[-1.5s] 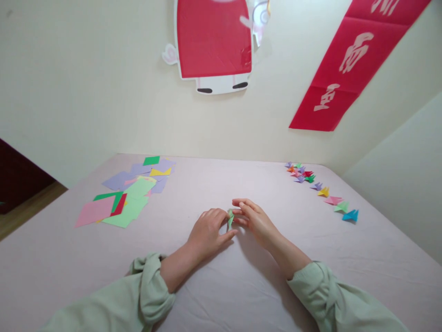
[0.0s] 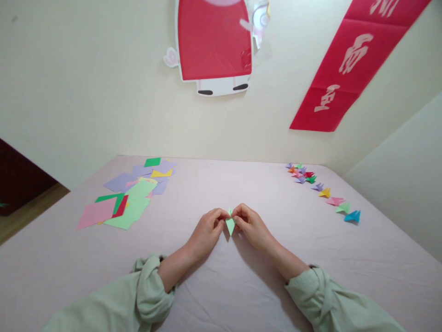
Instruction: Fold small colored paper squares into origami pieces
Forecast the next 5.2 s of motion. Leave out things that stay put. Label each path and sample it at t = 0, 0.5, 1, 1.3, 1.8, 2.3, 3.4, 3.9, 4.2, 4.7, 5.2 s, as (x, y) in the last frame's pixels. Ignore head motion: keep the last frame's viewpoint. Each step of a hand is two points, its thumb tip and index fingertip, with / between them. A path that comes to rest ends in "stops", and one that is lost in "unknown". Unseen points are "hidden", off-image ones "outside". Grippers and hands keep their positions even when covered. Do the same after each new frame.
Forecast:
left hand: (223, 222)/(231, 222) (226, 225)/(226, 227) (225, 221)/(224, 224) (224, 221)/(224, 224) (226, 223)/(230, 219) (225, 226)/(227, 226) (222, 223)/(224, 222) (222, 223)/(223, 222) (223, 223)/(224, 222) (223, 230)/(228, 224) (221, 234)/(226, 225)
right hand: (234, 218)/(234, 219) (241, 226)/(232, 225) (235, 221)/(234, 225) (234, 221)/(235, 223) (237, 222)/(234, 220) (240, 224)/(232, 224) (236, 224)/(227, 223) stops

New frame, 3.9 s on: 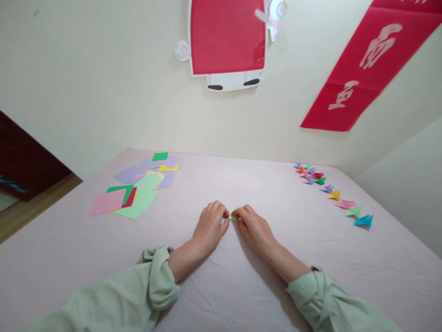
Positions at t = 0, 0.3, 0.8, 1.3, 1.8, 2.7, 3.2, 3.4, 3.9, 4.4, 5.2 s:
left hand: (227, 219)/(228, 218) (228, 219)/(229, 219) (227, 226)/(232, 221) (225, 230)/(231, 222) (224, 230)/(230, 223) (232, 217)/(232, 216) (233, 218)/(234, 218) (233, 217)/(233, 209) (232, 215)/(234, 212) (233, 214)/(238, 215) (236, 212)/(234, 220)
right hand: (242, 220)/(232, 218) (240, 219)/(233, 218) (240, 218)/(233, 217) (240, 221)/(234, 220) (239, 231)/(237, 225) (243, 219)/(237, 215) (240, 218)/(238, 219) (241, 218)/(241, 220) (242, 217)/(240, 218) (245, 219)/(242, 219) (244, 221)/(241, 221)

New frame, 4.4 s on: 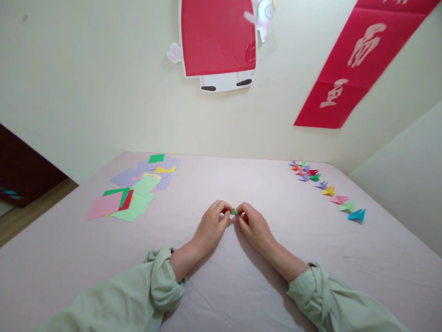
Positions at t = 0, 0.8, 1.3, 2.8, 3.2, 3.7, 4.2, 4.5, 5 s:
left hand: (229, 213)/(233, 214) (232, 211)/(230, 219) (229, 213)/(230, 218) (232, 218)/(232, 222) stops

